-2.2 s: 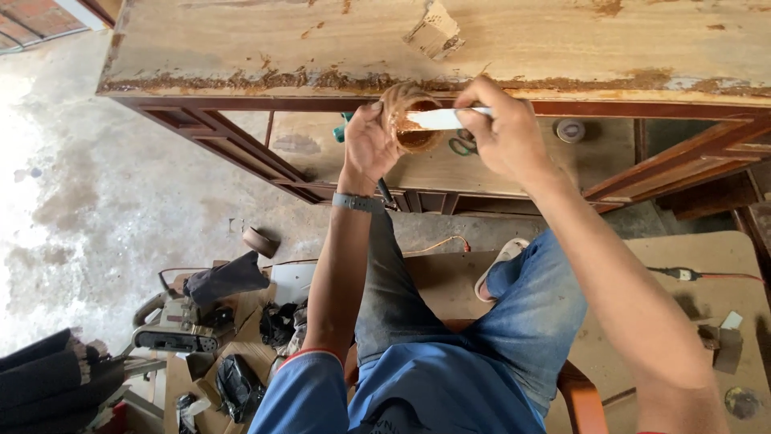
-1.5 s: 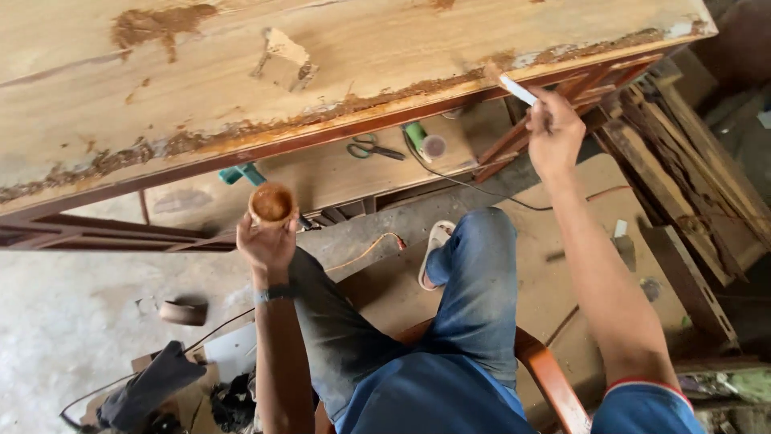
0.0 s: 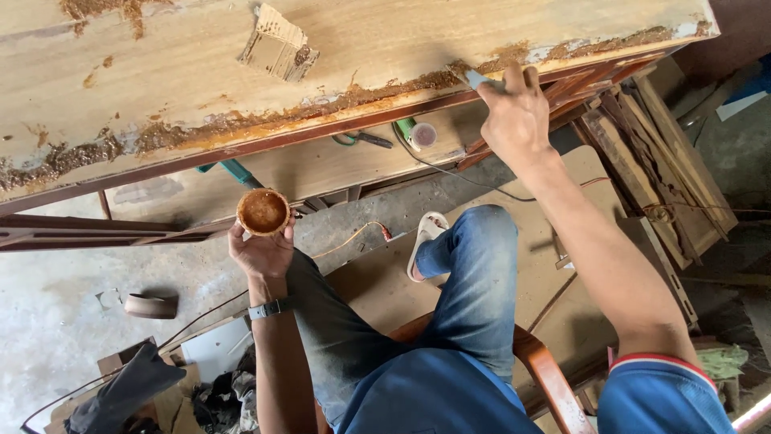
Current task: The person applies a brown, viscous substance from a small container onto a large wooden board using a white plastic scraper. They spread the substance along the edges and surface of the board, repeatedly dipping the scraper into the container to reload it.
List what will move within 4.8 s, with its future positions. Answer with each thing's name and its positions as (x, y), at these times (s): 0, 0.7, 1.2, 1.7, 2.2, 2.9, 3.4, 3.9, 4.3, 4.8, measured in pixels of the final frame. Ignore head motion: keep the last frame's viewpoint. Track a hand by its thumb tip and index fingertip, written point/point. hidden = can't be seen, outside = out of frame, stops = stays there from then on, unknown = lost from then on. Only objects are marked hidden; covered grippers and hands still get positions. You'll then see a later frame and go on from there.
small round container of brown paste: (263, 213) (262, 214) (188, 159) (189, 73) (213, 47) (272, 151) (265, 191) (266, 214) (261, 220) (264, 210)
white plastic scraper: (476, 80) (470, 50) (464, 102) (479, 157) (409, 207) (308, 174) (284, 203) stops
left hand: (244, 224)/(274, 198) (241, 225)/(273, 202) (129, 182)/(185, 156) (142, 37)/(155, 65) (188, 0)/(175, 18) (218, 134)/(276, 155) (205, 178)/(278, 172) (220, 188)/(288, 192) (220, 187)/(284, 196) (209, 191)/(279, 184)
right hand: (507, 107)/(484, 95) (507, 78)/(473, 46) (479, 117)/(480, 133) (485, 183)/(493, 188) (431, 225)/(433, 223) (343, 176)/(330, 183) (333, 196)/(318, 209) (252, 225)/(252, 234) (244, 253)/(266, 264) (295, 183)/(280, 220)

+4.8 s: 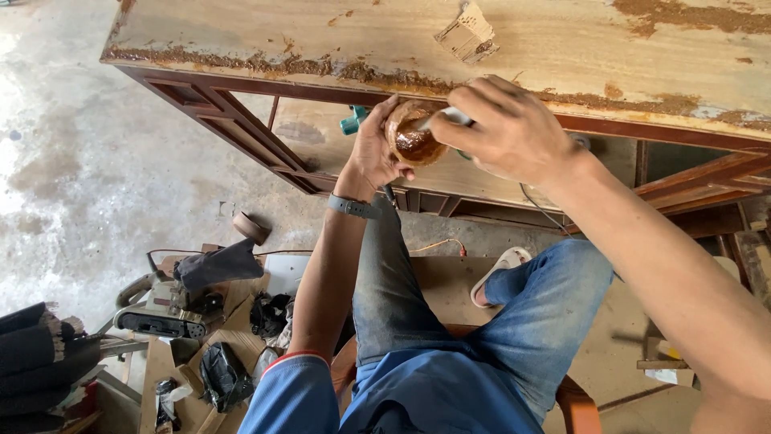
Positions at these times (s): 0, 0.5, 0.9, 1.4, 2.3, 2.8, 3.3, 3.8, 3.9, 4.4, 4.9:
small round container of brown paste: (416, 131) (400, 144) (403, 161) (394, 164) (393, 164) (389, 165) (386, 165) (398, 156) (418, 162) (478, 190) (488, 191)
white plastic scraper: (448, 117) (571, 106) (693, 110) (643, 114) (643, 108) (607, 112) (624, 115) (694, 103) (647, 128) (524, 197) (529, 204)
left hand: (391, 98)/(433, 119) (379, 126)/(408, 141) (388, 147)/(420, 158) (377, 150)/(414, 167) (376, 152)/(411, 163) (369, 151)/(414, 167) (369, 153)/(412, 167) (381, 145)/(416, 156) (396, 139)/(424, 156) (478, 157)/(469, 188) (495, 154)/(474, 183)
right hand: (459, 105)/(440, 121) (635, 114)/(619, 113) (716, 126)/(717, 115) (671, 136)/(667, 121) (669, 141)/(667, 123) (616, 147)/(615, 133) (633, 142)/(632, 128) (705, 137)/(712, 111) (680, 147)/(657, 143) (533, 208)/(521, 201) (545, 215)/(530, 199)

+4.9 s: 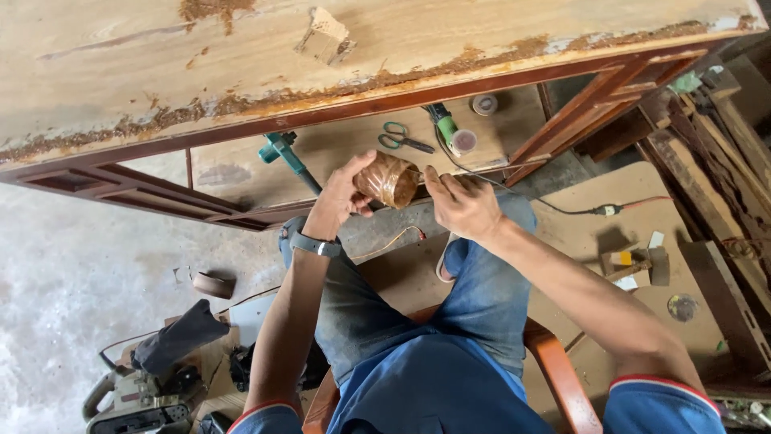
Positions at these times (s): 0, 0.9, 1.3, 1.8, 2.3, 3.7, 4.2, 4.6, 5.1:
small round container of brown paste: (387, 180) (362, 157) (353, 161) (306, 183) (299, 194) (284, 193) stops
white plastic scraper: (424, 180) (518, 95) (512, 69) (493, 54) (495, 66) (495, 51) (521, 58) (496, 71) (497, 65)
left hand: (377, 144)/(375, 176) (331, 145)/(366, 166) (321, 143)/(357, 154) (279, 178)/(318, 175) (270, 189)/(312, 184) (262, 192)/(308, 188) (260, 193)/(304, 190) stops
right hand: (442, 185)/(424, 175) (532, 115)/(530, 104) (533, 89)/(527, 72) (535, 80)/(508, 65) (516, 93)/(504, 90) (526, 75)/(505, 60) (542, 74)/(529, 61) (533, 92)/(508, 81) (519, 86)/(504, 72)

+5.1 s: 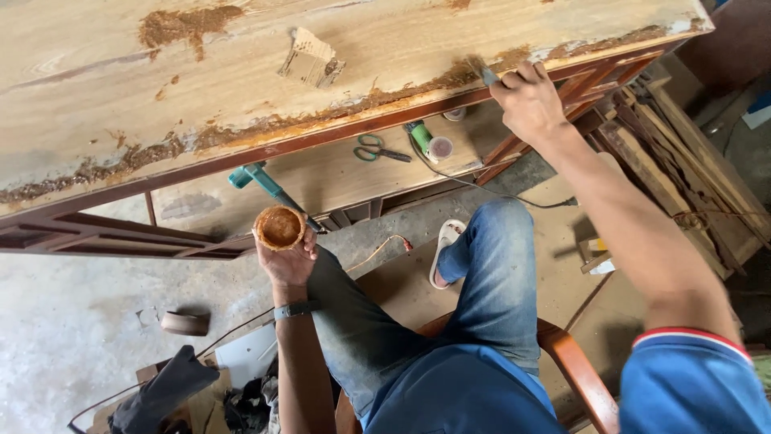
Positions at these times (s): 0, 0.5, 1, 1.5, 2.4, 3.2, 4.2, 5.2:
small round container of brown paste: (278, 228) (284, 221) (325, 180) (334, 171) (328, 158) (310, 155) (293, 174) (300, 171)
white plastic scraper: (488, 76) (478, 82) (381, 212) (367, 183) (357, 142) (329, 149) (340, 163) (320, 171)
left hand: (255, 233)/(306, 218) (256, 227)/(306, 216) (284, 182)/(314, 164) (293, 179)/(304, 154) (288, 164)/(326, 137) (270, 168)/(305, 134) (249, 157)/(288, 147) (272, 138)/(301, 163)
right hand: (512, 95)/(496, 83) (509, 101)/(486, 88) (410, 213)/(401, 216) (393, 189)/(384, 192) (376, 127)/(383, 124) (350, 129)/(340, 103) (344, 168)/(315, 165) (354, 145)/(332, 164)

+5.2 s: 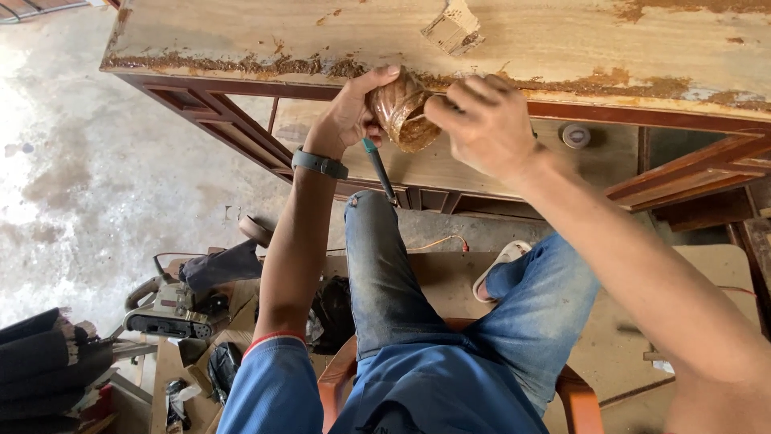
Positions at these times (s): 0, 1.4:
small round container of brown paste: (404, 111) (377, 146)
white plastic scraper: (420, 115) (637, 94)
left hand: (394, 70)/(406, 108) (354, 142)/(393, 150)
right hand: (459, 103)/(432, 111) (669, 120)/(656, 92)

